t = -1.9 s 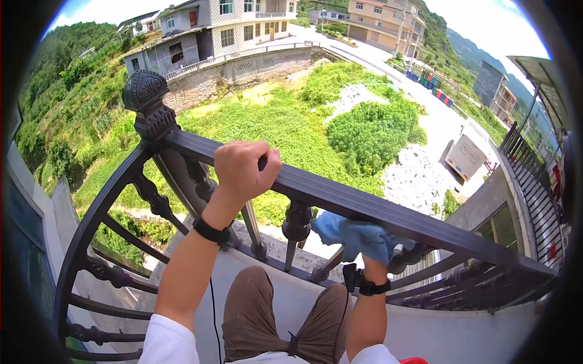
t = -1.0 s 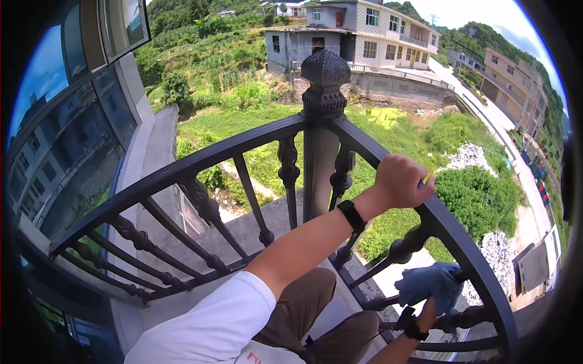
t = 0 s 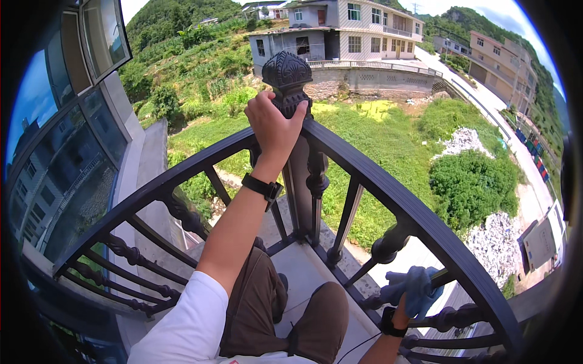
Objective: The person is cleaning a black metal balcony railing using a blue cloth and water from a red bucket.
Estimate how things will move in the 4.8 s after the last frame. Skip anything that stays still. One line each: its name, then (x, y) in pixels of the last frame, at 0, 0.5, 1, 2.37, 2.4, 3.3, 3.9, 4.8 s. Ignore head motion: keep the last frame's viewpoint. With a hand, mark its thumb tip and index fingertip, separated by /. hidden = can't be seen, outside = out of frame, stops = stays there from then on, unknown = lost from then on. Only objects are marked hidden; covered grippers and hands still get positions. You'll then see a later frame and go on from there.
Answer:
blue cloth: (413, 288) (409, 291) (389, 304) (385, 301) (388, 303) (385, 302) (380, 310) (385, 299)
left hand: (303, 104)/(276, 98) (289, 112)/(287, 124) (348, 222)/(344, 213) (363, 213)/(354, 214) (365, 214)/(357, 214) (359, 210)/(353, 214) (355, 207)/(348, 208) (349, 202)/(344, 204)
right hand: (426, 274)/(426, 284) (419, 278)/(418, 287) (399, 292)/(394, 296) (384, 299)/(388, 297) (386, 297)/(389, 296) (384, 291)/(386, 289) (372, 298)/(377, 300) (378, 286)/(384, 289)

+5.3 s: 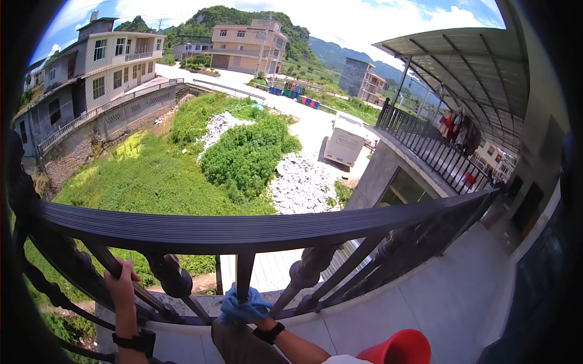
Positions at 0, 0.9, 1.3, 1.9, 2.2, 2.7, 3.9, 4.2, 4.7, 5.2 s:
blue cloth: (243, 306) (243, 308) (244, 293) (244, 310) (275, 316) (249, 313) (258, 318) (250, 317) (253, 318) (247, 313)
left hand: (127, 261)/(125, 267) (127, 262)/(124, 267) (129, 260)/(126, 265) (134, 264)/(133, 272) (139, 263)/(138, 271) (137, 264)/(136, 271) (141, 265)/(144, 277) (135, 264)/(140, 277) (122, 247)/(122, 261) (130, 250)/(129, 260)
right hand: (225, 305)/(234, 305) (235, 307)/(234, 303) (237, 289)/(235, 285) (230, 305)/(234, 305) (249, 316)/(251, 309) (235, 317)/(237, 317) (241, 317)/(241, 310) (238, 320)/(235, 321) (237, 313)/(237, 305) (238, 306)/(238, 301)

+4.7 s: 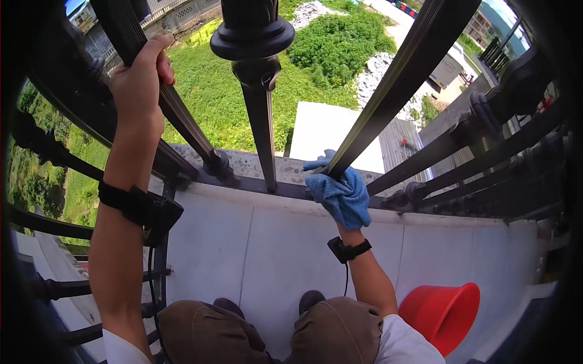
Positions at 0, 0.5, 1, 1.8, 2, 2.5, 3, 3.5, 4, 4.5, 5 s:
blue cloth: (340, 192) (333, 182) (341, 202) (343, 187) (348, 196) (337, 193) (337, 193) (321, 204) (344, 202) (328, 202) (332, 190)
left hand: (168, 36)/(160, 57) (179, 35)/(172, 53) (173, 32)/(163, 53) (169, 35)/(160, 54) (170, 28)/(168, 39) (172, 29)/(173, 41) (164, 35)/(156, 55) (163, 36)/(153, 53) stops
right hand: (322, 178)/(323, 168) (324, 170)/(325, 163) (333, 183)/(332, 171) (359, 173)/(340, 164) (353, 175)/(343, 168) (321, 184)/(324, 177) (315, 185)/(318, 168) (313, 183)/(321, 175) (316, 191)/(322, 175) (307, 180)/(314, 173) (317, 187)/(322, 172)

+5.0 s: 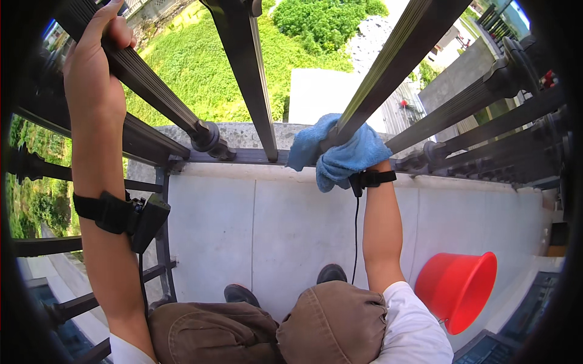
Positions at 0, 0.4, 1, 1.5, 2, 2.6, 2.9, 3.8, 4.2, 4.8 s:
blue cloth: (339, 153) (329, 162) (329, 161) (324, 175) (314, 162) (336, 180) (334, 180) (337, 181) (346, 177) (336, 178)
left hand: (121, 0)/(109, 23) (116, 5)/(110, 22) (110, 8)/(101, 25) stops
right hand: (322, 151)/(327, 134) (315, 138)/(327, 133) (310, 152)/(319, 136) (306, 159)/(321, 146) (311, 155)/(320, 137) (320, 165)/(326, 149) (319, 164)/(326, 147) (322, 165)/(333, 149) (334, 158)/(332, 148) (317, 165)/(325, 145)

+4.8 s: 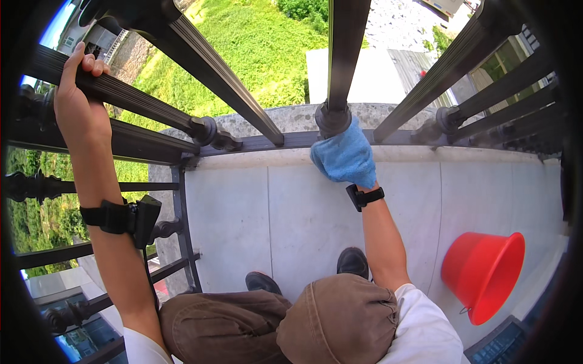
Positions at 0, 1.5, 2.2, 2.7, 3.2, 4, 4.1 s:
blue cloth: (345, 156) (373, 145) (478, 12) (486, 27) (498, 49) hidden hidden
left hand: (82, 49)/(85, 55) (109, 81)/(112, 86) (138, 68)/(142, 77) (146, 61)/(144, 74) (129, 75)/(127, 88) (134, 114)/(134, 117) (134, 114)/(134, 115)
right hand: (324, 145)/(330, 122) (336, 149)/(338, 124) outside outside (506, 14)/(493, 2) unknown

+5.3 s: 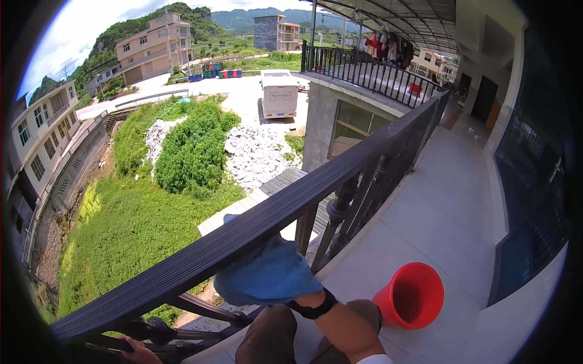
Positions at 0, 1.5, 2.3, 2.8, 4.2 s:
blue cloth: (267, 273) (273, 268) (267, 272) (281, 270) (305, 268)
left hand: (129, 334)/(135, 336) (120, 333)/(124, 335) (119, 334)/(119, 332) (120, 334)/(123, 333) (120, 345)/(123, 346)
right hand: (228, 268)/(228, 243) (274, 256)/(271, 240) (265, 259)/(263, 242) (266, 269)/(255, 249) (310, 262)/(307, 241)

